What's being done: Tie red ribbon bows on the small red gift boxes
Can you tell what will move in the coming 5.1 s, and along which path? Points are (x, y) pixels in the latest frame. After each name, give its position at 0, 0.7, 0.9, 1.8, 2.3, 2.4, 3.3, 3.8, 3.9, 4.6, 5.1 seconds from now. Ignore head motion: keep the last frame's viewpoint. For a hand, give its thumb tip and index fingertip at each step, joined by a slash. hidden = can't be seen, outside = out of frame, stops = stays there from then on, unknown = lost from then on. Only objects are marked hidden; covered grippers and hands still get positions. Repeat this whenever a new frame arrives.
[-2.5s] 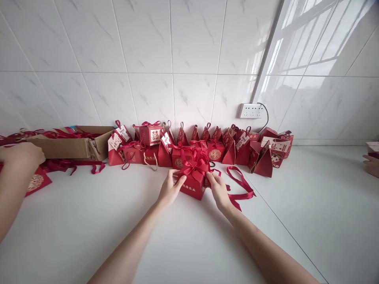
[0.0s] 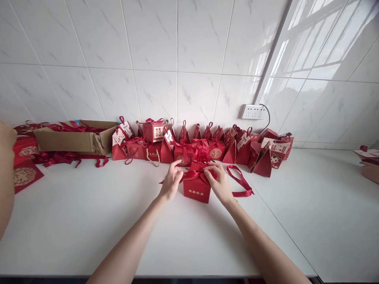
small red gift box with ribbon bow: (197, 185) (197, 200) (198, 200) (196, 199) (195, 198) (194, 198) (189, 203) (187, 204) (187, 204) (187, 204) (179, 198)
left hand: (184, 170)/(182, 161) (195, 185)/(196, 187) (196, 181)/(195, 185) (176, 167)/(177, 169) (147, 165)/(148, 166) (151, 166)/(151, 166) (148, 165)/(148, 168) (146, 165)/(145, 168) (146, 165)/(145, 168) (145, 164)/(144, 167) (170, 126)/(170, 133)
right hand: (205, 170)/(203, 172) (199, 182)/(198, 187) (199, 182)/(198, 185) (198, 179)/(200, 184) (196, 182)/(196, 186) (193, 186)/(194, 187) (202, 189)/(205, 187) (218, 179)/(215, 178) (222, 174)/(219, 174) (223, 165)/(224, 164) (190, 153)/(188, 153)

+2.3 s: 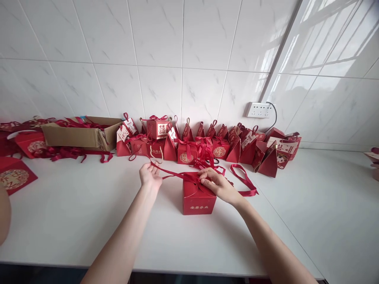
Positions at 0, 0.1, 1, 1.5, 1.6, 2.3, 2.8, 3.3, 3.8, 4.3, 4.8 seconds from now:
small red gift box with ribbon bow: (198, 196) (198, 196) (193, 200) (192, 201) (192, 201) (192, 201) (186, 196) (189, 182) (201, 177) (212, 178) (208, 181)
left hand: (151, 161)/(152, 162) (155, 162)/(155, 162) (152, 162)/(151, 164) (150, 161)/(149, 164) (150, 161)/(149, 164) (149, 160)/(148, 163) (176, 122)/(175, 129) (189, 117)/(186, 129) (201, 117)/(193, 122) (201, 124)/(199, 118) (218, 130)/(220, 134)
right hand: (200, 179)/(200, 184) (197, 183)/(198, 185) (207, 186)/(210, 185) (223, 177)/(220, 176) (228, 172)/(225, 173) (229, 163)/(229, 162) (196, 150)/(194, 150) (194, 149)/(196, 153) (211, 123)/(208, 138) (219, 120)/(218, 129) (214, 125)/(232, 112)

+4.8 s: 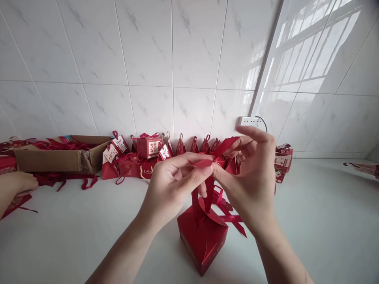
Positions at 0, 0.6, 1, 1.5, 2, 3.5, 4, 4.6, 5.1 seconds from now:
small red gift box with ribbon bow: (203, 237) (195, 241) (192, 251) (199, 249) (195, 260) outside outside outside outside
left hand: (211, 164)/(214, 166) (192, 148)/(200, 159) (206, 165)/(213, 174) (196, 160)/(203, 168) (188, 151)/(193, 159) (190, 281)/outside (179, 265)/outside (176, 276)/outside outside
right hand: (206, 159)/(225, 141) (207, 195)/(213, 193) (198, 191)/(204, 177) (197, 172)/(189, 161) (219, 157)/(217, 148) (233, 263)/(230, 275) (234, 271)/(237, 265) outside outside

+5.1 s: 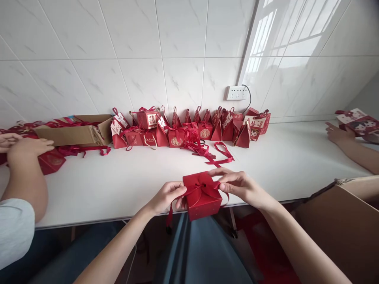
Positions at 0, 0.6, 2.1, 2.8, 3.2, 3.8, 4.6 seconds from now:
left hand: (188, 187)/(180, 198) (187, 182)/(184, 188) (199, 177)/(201, 186) (198, 176)/(199, 187) (202, 178)/(203, 190) (193, 178)/(195, 188) (194, 191)/(193, 195)
right hand: (217, 185)/(217, 193) (201, 176)/(198, 177) (203, 175)/(206, 178) (208, 179)/(208, 186) (210, 181)/(208, 185) (216, 183)/(215, 188) (213, 190)/(218, 187)

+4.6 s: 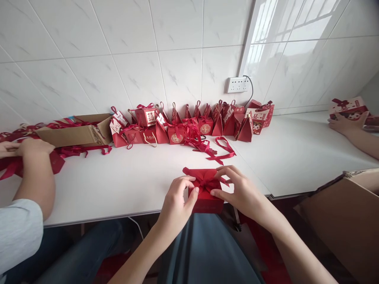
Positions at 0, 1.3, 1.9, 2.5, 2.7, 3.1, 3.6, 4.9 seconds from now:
small red gift box with ribbon bow: (205, 191) (206, 190) (207, 189) (192, 176) (192, 176) (196, 176) (200, 177) (202, 186)
left hand: (194, 188)/(193, 192) (192, 182)/(190, 190) (189, 184)/(188, 182) (166, 173)/(162, 168) (177, 175)/(173, 169) (182, 172)/(178, 166) (195, 205)/(199, 200) (207, 172)/(203, 176)
right hand: (214, 187)/(218, 184) (223, 179)/(227, 190) (232, 176)/(230, 190) (233, 179)/(225, 184) (219, 180)/(218, 172) (197, 189)/(205, 156) (198, 193)/(210, 157) (213, 189)/(225, 204)

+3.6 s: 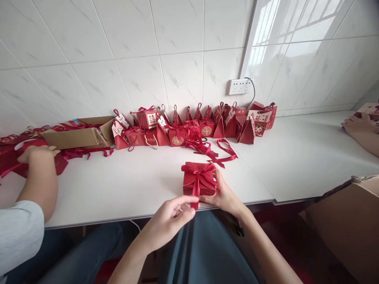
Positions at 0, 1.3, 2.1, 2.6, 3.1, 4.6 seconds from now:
small red gift box with ribbon bow: (200, 181) (202, 189) (202, 187) (203, 187) (205, 187) hidden
left hand: (194, 210)/(199, 204) (207, 176)/(203, 179) (192, 169)/(186, 178) (187, 172)/(187, 182) (185, 170)/(187, 178) (247, 184)/(245, 189)
right hand: (198, 197)/(210, 160) (213, 193)/(225, 209) (210, 163)/(219, 174) (218, 170)/(221, 181) (224, 187)/(220, 169) unknown

